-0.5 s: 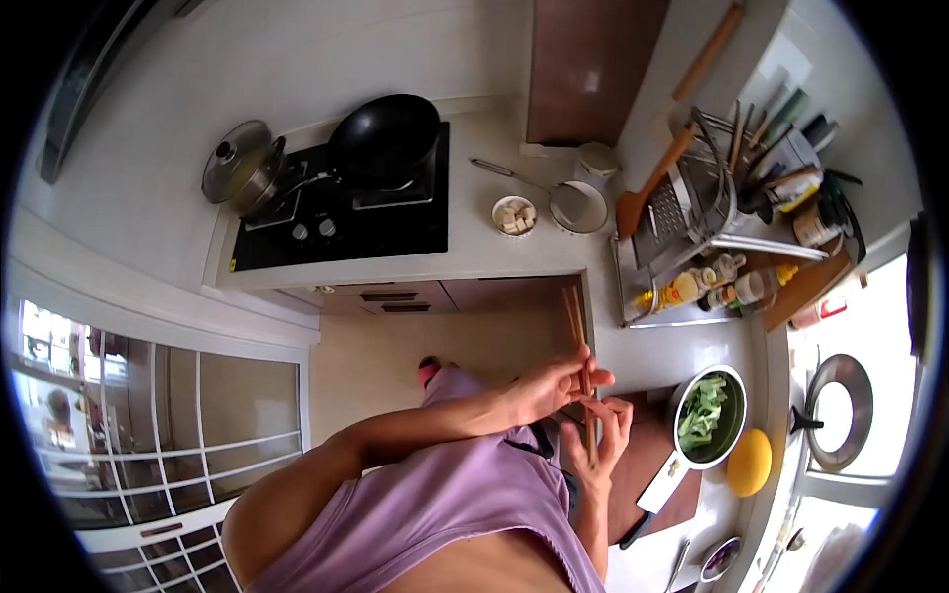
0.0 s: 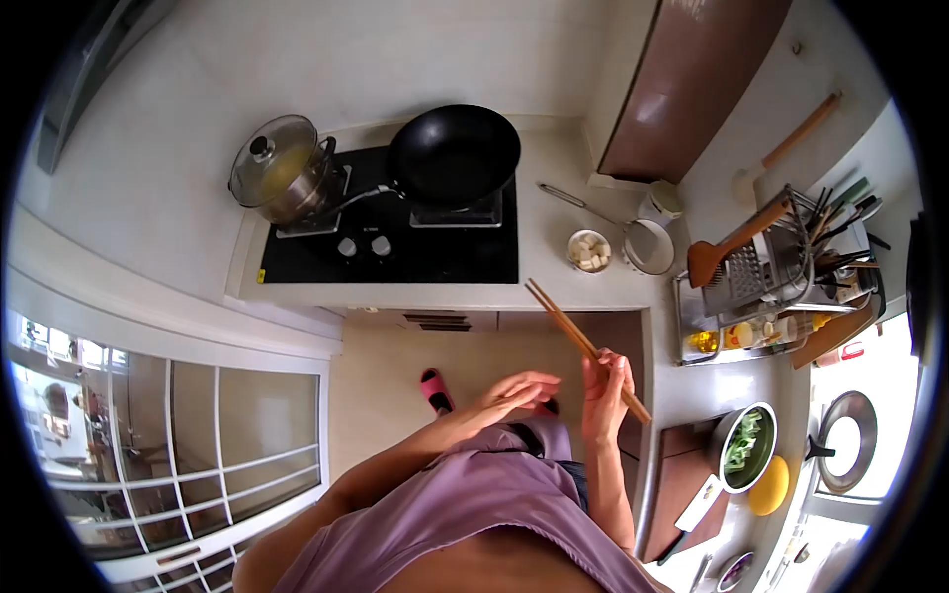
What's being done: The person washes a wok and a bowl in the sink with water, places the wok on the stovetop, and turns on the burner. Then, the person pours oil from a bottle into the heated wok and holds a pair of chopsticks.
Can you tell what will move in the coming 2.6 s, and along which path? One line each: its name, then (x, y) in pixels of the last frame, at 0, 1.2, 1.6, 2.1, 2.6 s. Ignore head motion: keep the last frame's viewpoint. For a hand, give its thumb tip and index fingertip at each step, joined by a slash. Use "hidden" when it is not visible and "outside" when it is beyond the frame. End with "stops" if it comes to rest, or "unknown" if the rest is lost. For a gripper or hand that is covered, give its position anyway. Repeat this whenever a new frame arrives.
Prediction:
black wok: (452, 156) (441, 161) (459, 192) (478, 181) (430, 189)
pair of wooden chopsticks: (589, 350) (578, 350) (605, 362) (620, 384) (618, 386)
left hand: (534, 382)/(551, 375) (357, 207)/(343, 205) (349, 244)/(341, 244) (360, 246)/(350, 243) (317, 247)/(304, 239)
right hand: (625, 361)/(604, 362) (599, 374)/(592, 364) (622, 385)/(616, 376) (635, 408)/(630, 397) (631, 409)/(627, 399)

